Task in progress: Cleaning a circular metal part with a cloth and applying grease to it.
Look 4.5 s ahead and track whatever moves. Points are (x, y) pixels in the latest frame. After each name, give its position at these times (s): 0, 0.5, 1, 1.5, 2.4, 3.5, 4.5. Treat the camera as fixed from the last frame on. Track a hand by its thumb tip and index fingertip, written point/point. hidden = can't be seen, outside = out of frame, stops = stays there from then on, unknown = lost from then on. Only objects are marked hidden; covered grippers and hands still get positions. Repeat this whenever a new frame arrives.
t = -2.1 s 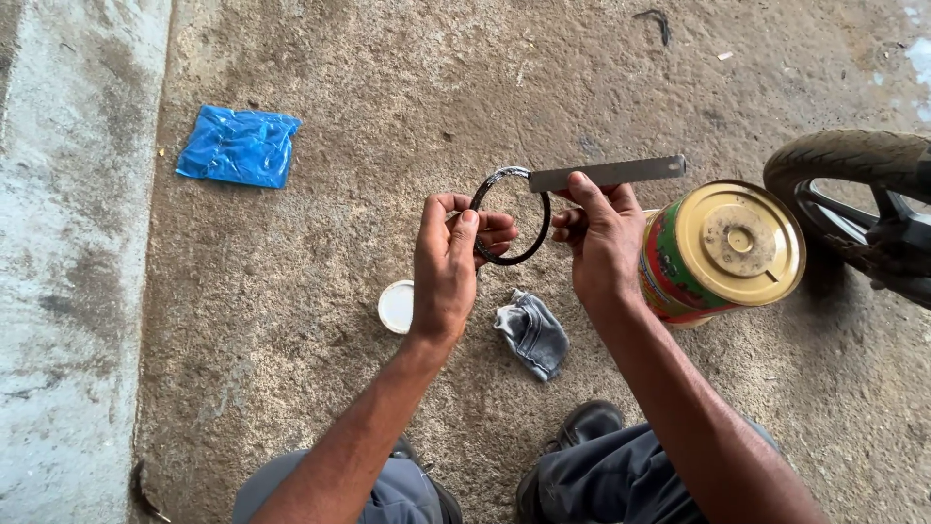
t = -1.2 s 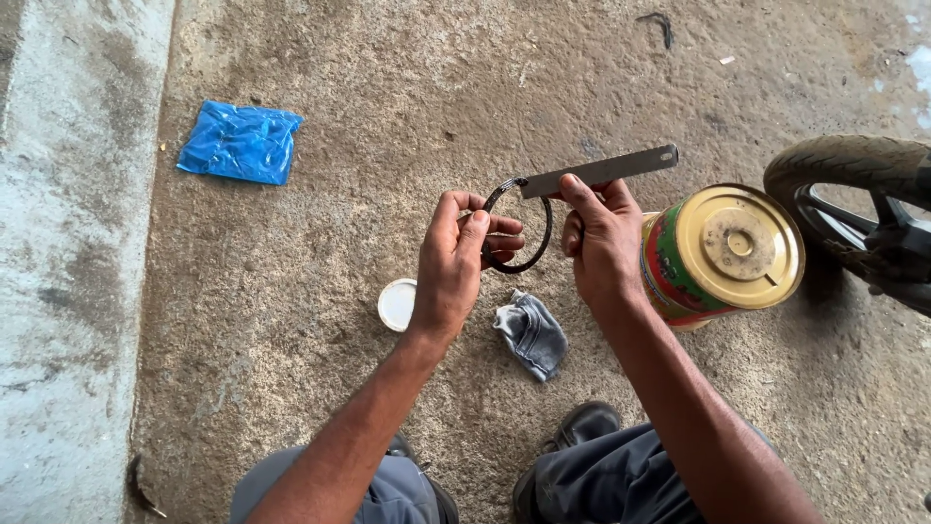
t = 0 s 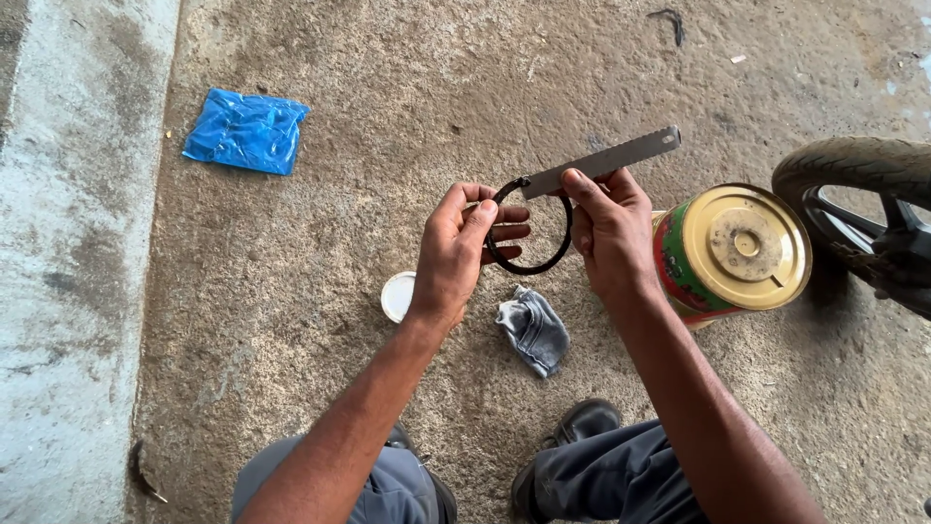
metal ring: (528, 226) (525, 226) (522, 225) (520, 220) (517, 230) (525, 242) (512, 236)
hacksaw blade: (601, 162) (607, 159) (607, 155) (611, 155) (594, 156) (573, 163) (600, 156)
left hand: (486, 204)/(499, 200) (491, 202)/(504, 194) (488, 205)/(504, 187) (482, 202)/(496, 182) (487, 205)/(506, 190) (492, 218)/(512, 197) (466, 226)/(493, 181)
right hand: (575, 174)/(576, 176) (578, 172)/(584, 174) (582, 168)/(588, 170) (582, 167)/(587, 168) (562, 173)/(566, 174) (543, 188)/(545, 186) (597, 167)/(595, 167)

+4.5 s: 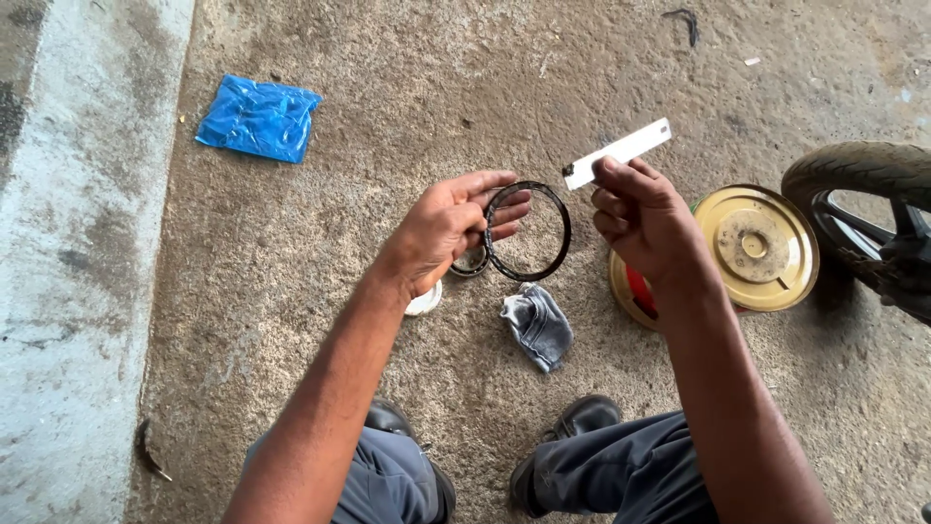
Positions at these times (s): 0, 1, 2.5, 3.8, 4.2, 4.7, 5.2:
metal ring: (527, 231) (534, 189) (550, 224) (550, 204) (534, 194) (537, 196) (541, 221)
hacksaw blade: (617, 154) (629, 154) (620, 157) (634, 158) (637, 153) (645, 154) (622, 159)
left hand: (482, 220)/(510, 177) (496, 194)/(514, 186) (520, 220)/(534, 205) (506, 201)/(527, 189) (491, 191)/(507, 175) (496, 189)/(510, 170) (512, 204)/(529, 187)
right hand: (614, 165)/(611, 165) (613, 162)/(608, 164) (587, 174)/(585, 178) (623, 164)/(617, 170) (623, 162)/(615, 161) (623, 160)/(618, 166) (598, 171)/(592, 175)

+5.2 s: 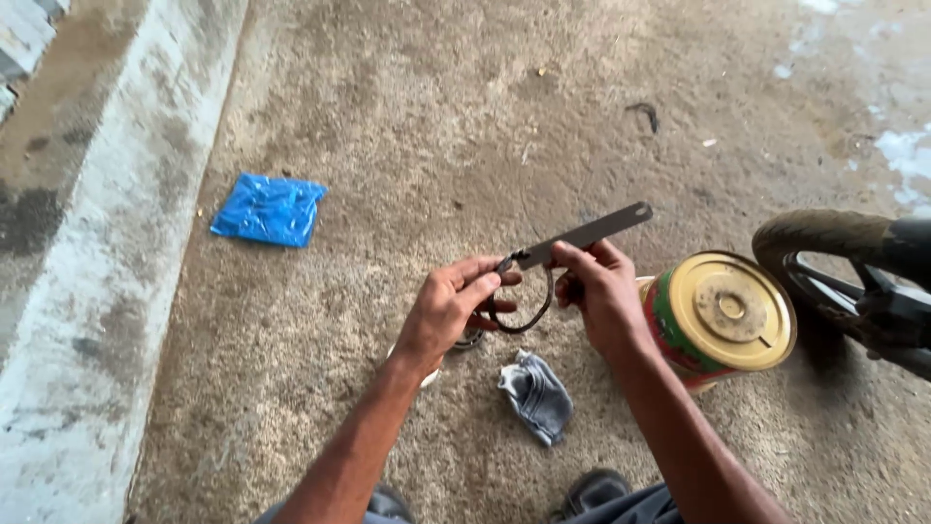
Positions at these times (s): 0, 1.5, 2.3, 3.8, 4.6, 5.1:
metal ring: (518, 293) (527, 310) (530, 323) (520, 248) (535, 267) (538, 279)
hacksaw blade: (583, 236) (565, 240) (549, 251) (614, 227) (616, 234) (603, 230)
left hand: (491, 279)/(506, 264) (488, 302)/(505, 277) (493, 303)/(515, 288) (488, 272)/(499, 269) (503, 286)/(514, 289) (505, 289)/(519, 288)
right hand: (564, 247)/(560, 250) (547, 255)/(546, 258) (546, 267)/(540, 270) (596, 231)/(595, 235) (599, 236)/(597, 241) (580, 239)/(579, 246)

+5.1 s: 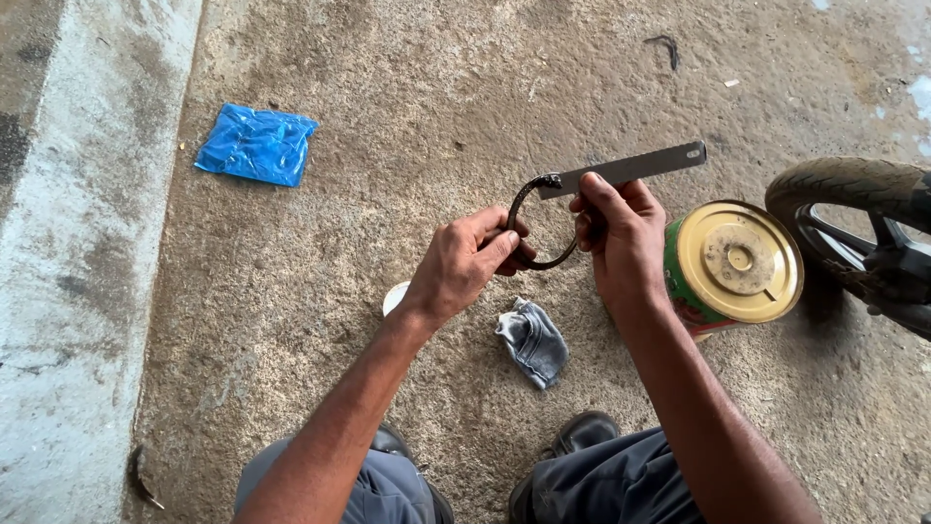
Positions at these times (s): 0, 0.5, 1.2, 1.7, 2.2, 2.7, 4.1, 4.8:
metal ring: (545, 223) (543, 241) (532, 235) (528, 224) (535, 222) (540, 223) (556, 260) (556, 263)
hacksaw blade: (623, 169) (591, 178) (612, 171) (620, 170) (618, 173) (621, 170) (586, 176) (588, 180)
left hand: (510, 232)/(524, 232) (504, 234)/(519, 234) (495, 216)/(510, 219) (490, 206)/(506, 205) (499, 210)/(513, 206) (514, 220)/(526, 211) (516, 267)/(534, 227) (520, 268)/(538, 230)
right hand: (596, 179)/(593, 187) (568, 194)/(565, 200) (604, 177)/(599, 186) (601, 177)/(600, 189) (604, 176)/(604, 185) (602, 177)/(597, 186) (565, 200)/(563, 208) (573, 201)/(569, 208)

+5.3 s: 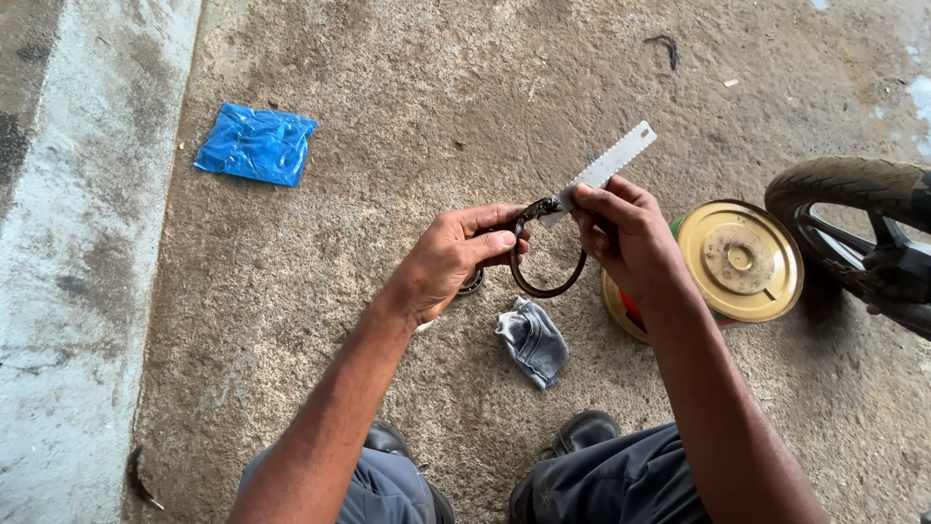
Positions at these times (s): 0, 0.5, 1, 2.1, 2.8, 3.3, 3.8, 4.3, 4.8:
right hand: (586, 189)/(579, 196) (579, 188)/(578, 198) (577, 190)/(576, 198) (566, 197)/(565, 208) (592, 185)/(587, 191) (585, 184)/(582, 192) stops

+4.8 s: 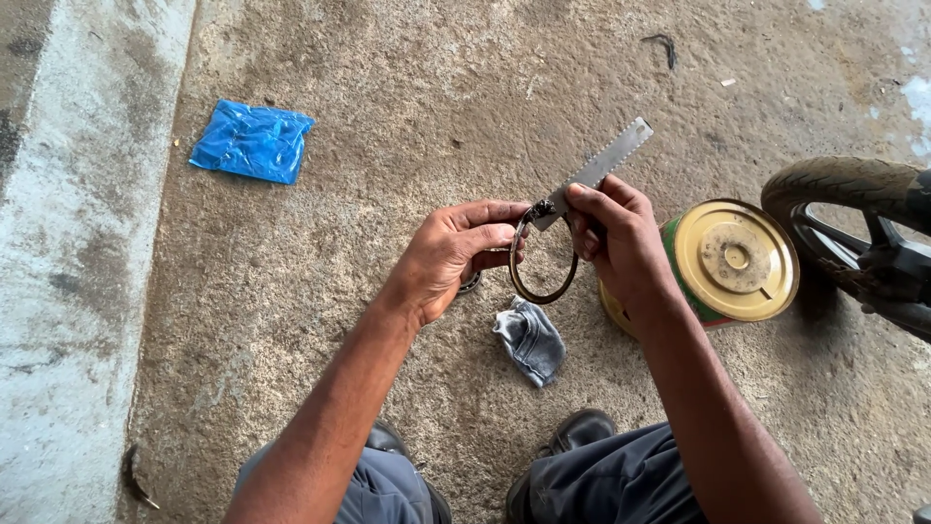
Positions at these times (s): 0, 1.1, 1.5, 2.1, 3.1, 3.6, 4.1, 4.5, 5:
metal ring: (544, 253) (548, 282) (542, 271) (543, 228) (510, 217) (498, 213) (497, 224) (512, 235) (493, 232)
hacksaw blade: (591, 173) (569, 189) (585, 188) (639, 170) (627, 168) (618, 175) (592, 185) (541, 221) (511, 222)
left hand: (508, 231)/(525, 212) (511, 236)/(526, 225) (501, 232)/(514, 221) (493, 209)/(500, 193) (467, 200)/(478, 193) (457, 192)/(466, 185) (475, 202)/(485, 188) (502, 210)/(513, 207) (498, 207)/(501, 207)
right hand: (578, 187)/(574, 195) (547, 224)/(547, 229) (574, 219)/(567, 221) (633, 171)/(623, 176) (612, 173)/(605, 180) (598, 176)/(577, 186) (576, 188)/(567, 189) (537, 210)/(532, 182) (528, 230)/(511, 192)

